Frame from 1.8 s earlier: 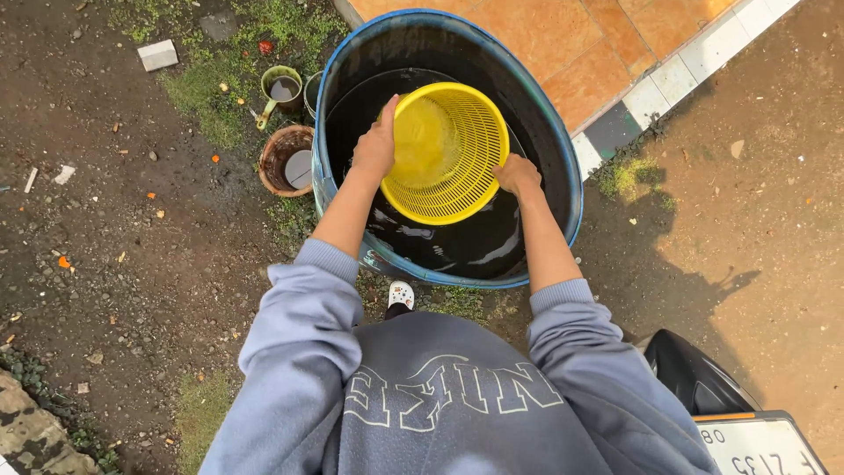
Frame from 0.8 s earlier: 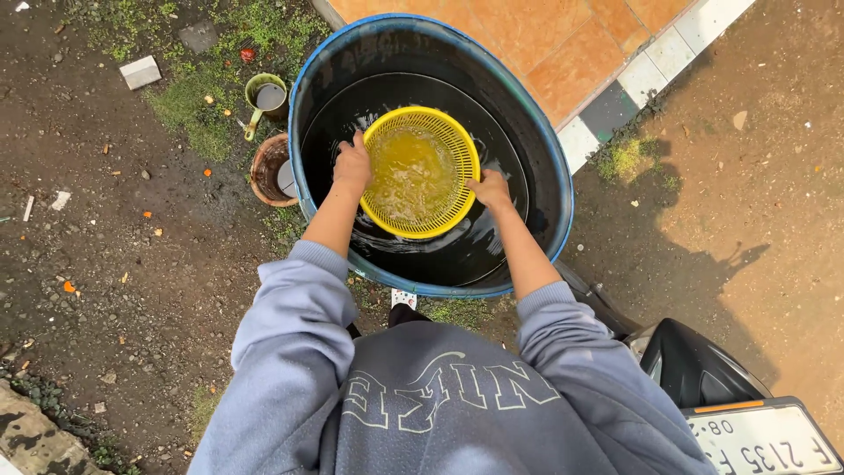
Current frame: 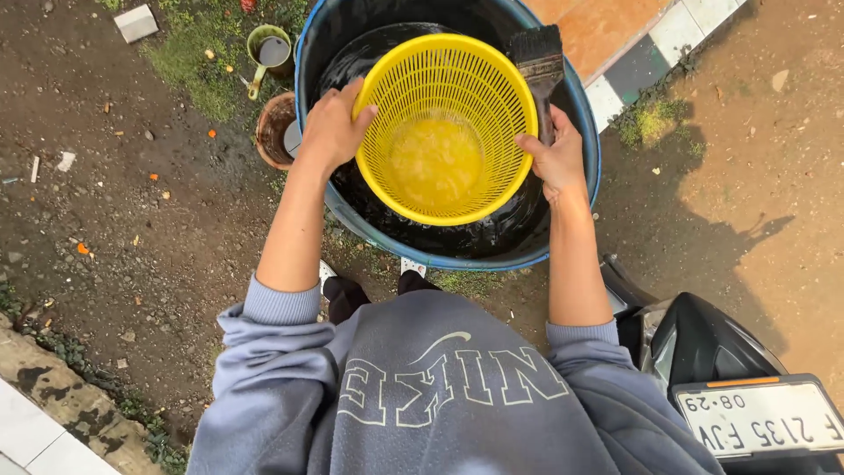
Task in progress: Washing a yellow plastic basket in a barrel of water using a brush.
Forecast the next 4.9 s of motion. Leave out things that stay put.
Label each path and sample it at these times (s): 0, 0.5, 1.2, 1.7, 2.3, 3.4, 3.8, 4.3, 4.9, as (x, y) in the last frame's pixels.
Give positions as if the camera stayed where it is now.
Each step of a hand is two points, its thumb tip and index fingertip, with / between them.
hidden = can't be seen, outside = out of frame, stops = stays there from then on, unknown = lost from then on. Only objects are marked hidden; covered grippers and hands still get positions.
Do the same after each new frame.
yellow plastic basket: (443, 129) (468, 96) (465, 108) (452, 114) (445, 117) (434, 121) (434, 118) (433, 90) (433, 113)
brown-handled paintbrush: (539, 74) (601, 41) (613, 50) (597, 57) (427, 103) (414, 78) (400, 112) (441, 152) hidden
left hand: (372, 111)/(358, 79) (371, 66)/(357, 14) (360, 63)/(356, 9) (366, 92)/(362, 41) (373, 118)/(372, 74) (368, 136)/(365, 91) (372, 131)/(371, 83) (379, 74)/(373, 28) (441, 14)/outside
right hand: (518, 137)/(532, 105) (558, 100)/(586, 52) (564, 118)/(596, 66) (552, 121)/(585, 81) (476, 129)/(455, 98) (432, 111)/(425, 80) (416, 135)/(420, 122) (461, 187)/(463, 154) (459, 142)/(468, 132)

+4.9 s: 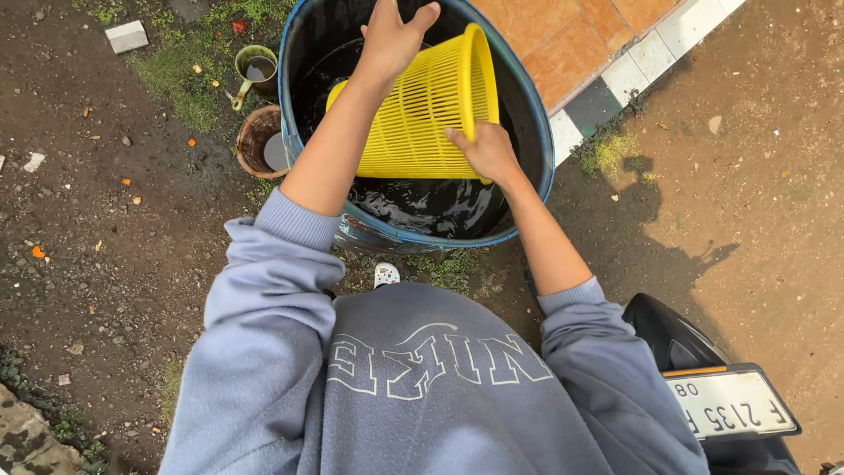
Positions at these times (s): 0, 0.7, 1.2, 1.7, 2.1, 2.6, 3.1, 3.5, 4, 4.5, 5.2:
yellow plastic basket: (422, 112) (431, 75) (427, 68) (401, 38) (287, 51) (103, 67) (84, 64) (69, 64) (106, 53) (144, 44) (255, 32)
brown-handled paintbrush: hidden hidden hidden hidden hidden (239, 107) (240, 52) (163, 49) (227, 8) (267, 7) (413, 47)
left hand: (432, 21)/outside (388, 65)/(346, 4) (373, 64)/(317, 10) (309, 75)/(274, 58) (209, 80)/(234, 69) (17, 87)/(9, 54) outside (12, 95)/(22, 69) (54, 97)/(74, 101) (125, 100)/(135, 106) (193, 65)/(201, 66)
right hand: (445, 139)/(453, 132) (496, 123)/(481, 114) (494, 109)/(473, 96) (475, 53)/(447, 46) (369, 38)/(339, 42) (261, 100)/(241, 115) (281, 101)/(275, 82) (222, 100)/(196, 62) (265, 71)/(243, 28) (313, 75)/(298, 33) (435, 112)/(439, 73)

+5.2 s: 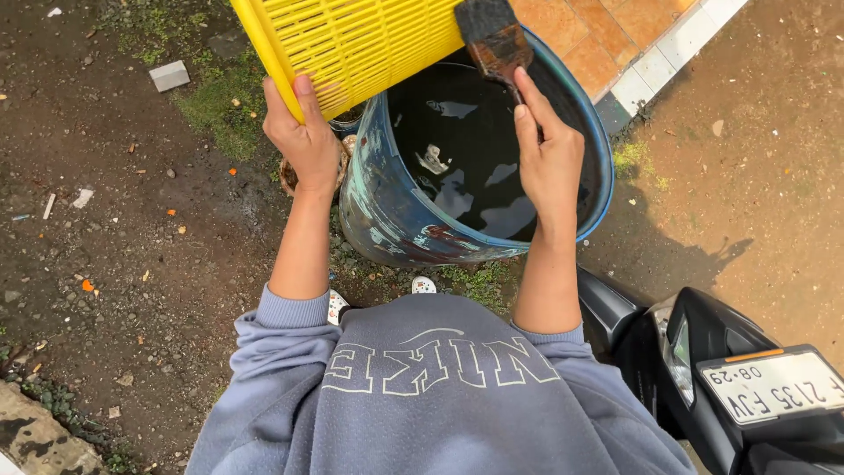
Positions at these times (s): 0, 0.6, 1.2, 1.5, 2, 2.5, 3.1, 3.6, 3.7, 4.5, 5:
yellow plastic basket: (353, 46) (492, 49) (474, 74) (471, 91) (472, 101) (469, 109) (471, 125) (460, 148) (459, 154) (454, 179) (461, 150)
brown-handled paintbrush: (498, 50) (611, 92) (556, 126) (548, 139) (550, 161) (549, 149) (542, 127) (529, 139) (527, 142) hidden hidden
left hand: (301, 77)/(301, 79) (472, 61)/(460, 64) (514, 112)/(494, 108) (515, 139)/(503, 125) (478, 179)/(478, 171) (477, 186)/(473, 177) (484, 115)/(474, 82) (443, 134)/(444, 88) (442, 140)/(441, 94) (428, 152)/(414, 125) (425, 95)/(402, 72)
right hand: (517, 107)/(521, 72) (617, 135)/(623, 110) (568, 153)/(567, 134) (557, 162)/(560, 144) (557, 181)/(558, 163) (548, 156)/(537, 168) (517, 146)/(527, 154) (509, 161)/(520, 166) (507, 162)/(518, 166) (500, 173)/(508, 181) (524, 145)/(523, 156)

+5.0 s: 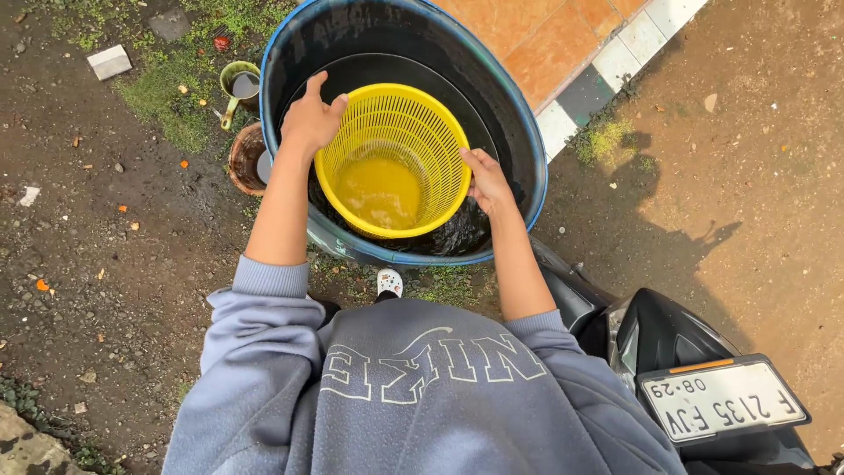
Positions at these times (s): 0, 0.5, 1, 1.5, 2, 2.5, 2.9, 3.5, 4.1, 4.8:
yellow plastic basket: (392, 160) (403, 154) (433, 156) (436, 153) (432, 127) (388, 118) (374, 125) (387, 123) (382, 124) (366, 143)
brown-handled paintbrush: hidden (489, 120) (521, 109) (506, 134) (494, 154) (483, 171) (475, 175) (475, 169) (477, 162) (462, 167)
left hand: (343, 104)/(320, 77) (340, 105)/(323, 81) (374, 96)/(358, 69) (415, 134)/(406, 102) (449, 204)/(445, 189) (433, 163)/(420, 157) (425, 173)/(416, 159) (437, 172)/(425, 163) (423, 171)/(413, 165) (407, 160)/(392, 160)
right hand: (463, 152)/(463, 163) (465, 156)/(481, 158) (498, 161)/(514, 162) (491, 168)/(500, 172) (495, 154)/(493, 165) (473, 192)/(468, 192) (471, 195)/(477, 180) (473, 197)/(484, 182) (471, 194)/(484, 180) (465, 196)/(472, 183)

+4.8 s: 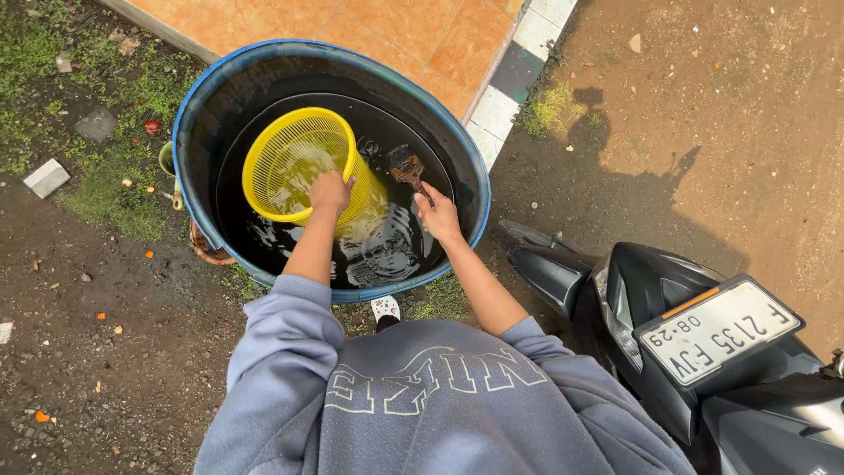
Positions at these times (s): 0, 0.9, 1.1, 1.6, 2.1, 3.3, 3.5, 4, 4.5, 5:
yellow plastic basket: (311, 172) (354, 189) (342, 175) (323, 136) (302, 137) (293, 132) (297, 135) (286, 137) (287, 144) (282, 138)
brown-handled paintbrush: (407, 169) (468, 146) (475, 143) (469, 126) (461, 113) (433, 108) (421, 103) (395, 126) (409, 99) (382, 126)
left hand: (355, 177)/(341, 182) (277, 180)/(285, 192) (242, 180)/(261, 178) (208, 192)/(240, 176) (184, 197)/(213, 175) (204, 190)/(229, 171) (208, 196)/(234, 181) (199, 196)/(229, 184) (206, 203)/(233, 189) (208, 193)/(234, 179)
right hand: (417, 195)/(422, 181) (468, 184)/(474, 167) (478, 184)/(480, 167) (490, 173)/(478, 157) (497, 158)/(484, 143) (449, 165)/(459, 131) (439, 160)/(451, 125) (423, 177)/(429, 147) (426, 159)/(434, 125) (415, 165)/(423, 134)

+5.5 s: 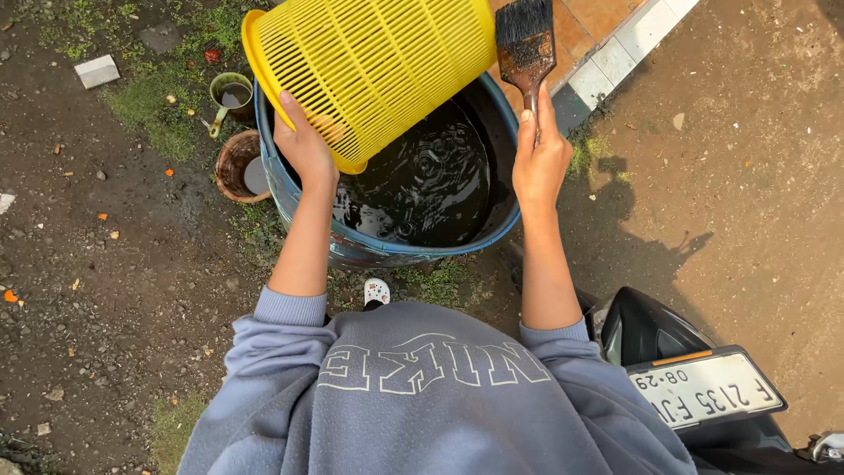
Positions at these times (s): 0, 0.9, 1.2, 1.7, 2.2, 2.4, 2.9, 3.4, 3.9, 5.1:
yellow plastic basket: (369, 73) (386, 60) (404, 79) (417, 104) (422, 136) (426, 127) (401, 101) (391, 102) (402, 121) (398, 134)
brown-handled paintbrush: (526, 55) (499, 76) (558, 73) (551, 105) (558, 121) (566, 118) (482, 116) (487, 117) hidden hidden
left hand: (282, 97)/(300, 84) (319, 83)/(332, 83) (303, 75)/(326, 70) (352, 73)/(356, 43) (378, 92)/(357, 49) (374, 103)/(362, 66) (335, 75)/(337, 59) (423, 182)/(444, 150) (414, 206)/(440, 179) (402, 205)/(431, 189)
right hand: (528, 112)/(547, 82) (500, 138)/(515, 111) (538, 119)/(540, 116) (515, 143)/(523, 144) (515, 153)/(522, 159) (529, 147)/(530, 153) (507, 154)/(510, 143) (495, 143)/(499, 136) (467, 147)/(483, 109) (457, 157)/(467, 130)

